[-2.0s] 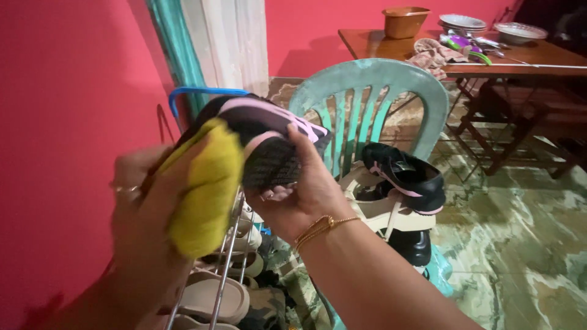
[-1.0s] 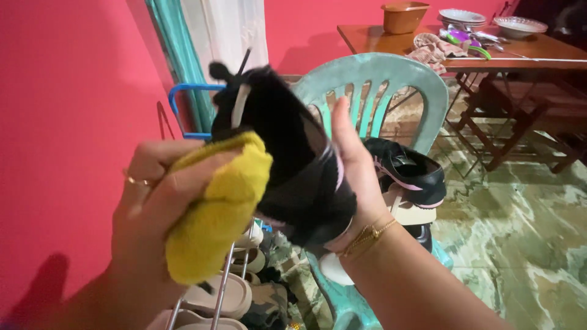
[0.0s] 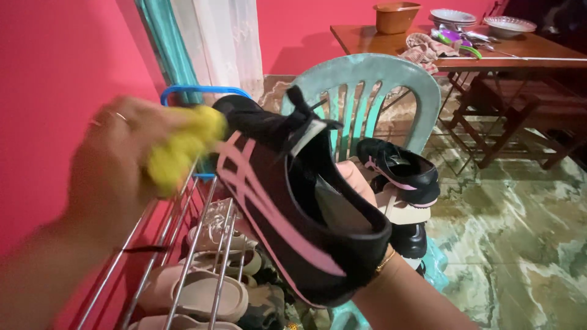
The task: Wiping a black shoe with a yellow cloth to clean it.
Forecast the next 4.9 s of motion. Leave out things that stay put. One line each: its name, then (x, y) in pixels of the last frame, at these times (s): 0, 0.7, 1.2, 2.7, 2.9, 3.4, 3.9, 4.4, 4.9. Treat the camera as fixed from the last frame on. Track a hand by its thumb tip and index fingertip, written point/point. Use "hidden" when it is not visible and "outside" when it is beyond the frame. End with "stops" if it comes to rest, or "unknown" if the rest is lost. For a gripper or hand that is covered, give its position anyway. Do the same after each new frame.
yellow cloth: (183, 148) (211, 193) (199, 170) (178, 122) (215, 172) (209, 163) (181, 133) (178, 131) (178, 128)
black shoe with pink stripes: (298, 197) (299, 202) (294, 199) (275, 222) (279, 232) (282, 237) (276, 227) (277, 226) (274, 232)
left hand: (171, 125)/(173, 126) (230, 190)/(230, 160) (218, 161)/(215, 141) (186, 149)/(189, 93) (220, 177)/(238, 151) (204, 156)/(214, 144) (182, 134)/(188, 117) (166, 140)/(182, 106) (170, 143)/(169, 100)
right hand: (329, 180)/(324, 176) (328, 175)/(315, 177) (332, 174)/(324, 170) (273, 212)/(261, 183) (262, 222)/(262, 180) (264, 237)/(265, 172) (269, 235)/(265, 171) (270, 228)/(270, 174) (263, 231)/(269, 178)

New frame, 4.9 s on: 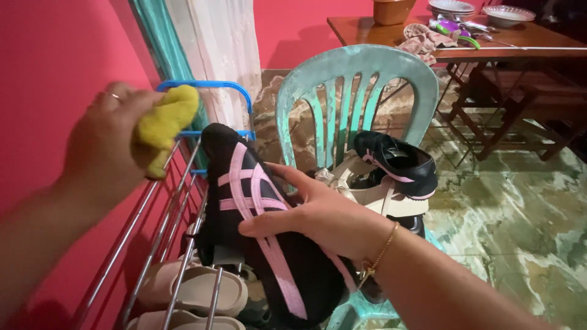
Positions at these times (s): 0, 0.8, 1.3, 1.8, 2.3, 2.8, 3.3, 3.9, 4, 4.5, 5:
yellow cloth: (167, 124) (250, 206) (256, 189) (218, 225) (202, 174) (168, 148) (141, 120) (200, 165) (185, 151) (171, 131) (157, 114)
black shoe with pink stripes: (266, 229) (272, 237) (271, 105) (278, 146) (284, 184) (281, 201) (268, 211) (268, 231) (263, 231) (258, 230) (257, 223)
left hand: (159, 139)/(157, 95) (223, 218)/(260, 197) (243, 206)/(272, 146) (133, 164)/(146, 154) (204, 163)/(202, 152) (177, 160)/(179, 124) (155, 147)/(144, 97) (201, 163)/(200, 128) (189, 162)/(199, 124) (170, 142)/(181, 108) (156, 131)/(162, 93)
right hand: (253, 229)/(261, 174) (276, 181)/(267, 177) (291, 158)/(290, 166) (294, 169)/(289, 174) (304, 165)/(291, 167) (300, 145)/(278, 146) (294, 150)/(259, 155) (262, 173)/(235, 181) (257, 182)/(236, 185) (236, 215)/(238, 197) (235, 229)/(250, 173)

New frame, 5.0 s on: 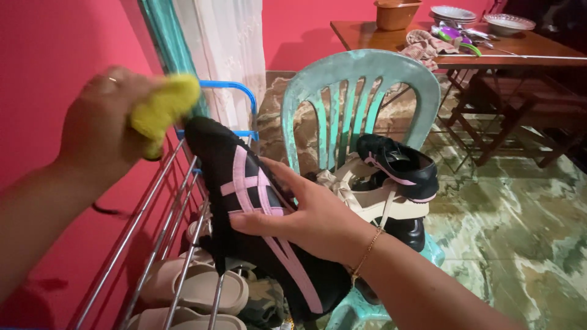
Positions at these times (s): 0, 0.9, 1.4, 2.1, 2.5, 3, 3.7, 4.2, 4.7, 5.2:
yellow cloth: (163, 110) (215, 166) (267, 213) (267, 167) (180, 165) (203, 175) (185, 138) (173, 139) (147, 109) (184, 149)
black shoe with pink stripes: (261, 220) (254, 208) (265, 198) (283, 107) (282, 140) (277, 158) (275, 195) (264, 201) (260, 198) (289, 197)
left hand: (162, 127)/(170, 89) (185, 195)/(214, 132) (240, 218)/(263, 197) (239, 188)/(267, 131) (179, 158)/(187, 144) (213, 161)/(207, 127) (191, 155)/(193, 113) (179, 142)/(180, 118) (145, 125)/(144, 93) (198, 168)/(198, 120)
right hand: (241, 225)/(254, 171) (263, 160)/(251, 154) (262, 170)/(251, 150) (309, 113)/(278, 122) (300, 101)/(258, 122) (296, 129)/(270, 132) (315, 131)/(274, 130) (308, 133)/(268, 132) (303, 151)/(280, 140) (331, 148)/(308, 134)

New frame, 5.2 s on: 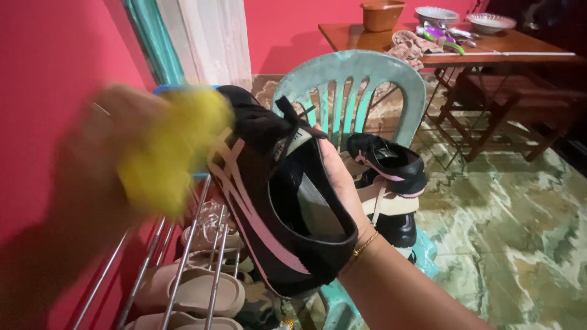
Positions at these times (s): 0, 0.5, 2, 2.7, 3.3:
yellow cloth: (172, 149) (234, 203) (163, 129) (213, 166) (163, 130)
black shoe with pink stripes: (278, 192) (288, 198) (259, 224) (260, 233) (264, 224)
left hand: (188, 167)/(185, 120) (202, 148)/(233, 162) (159, 148)/(165, 113) (207, 190)/(217, 143) (158, 154)/(165, 118)
right hand: (316, 143)/(294, 131) (313, 140)/(284, 139) (273, 237)/(264, 180) (267, 229)/(253, 180) (281, 219)/(257, 166)

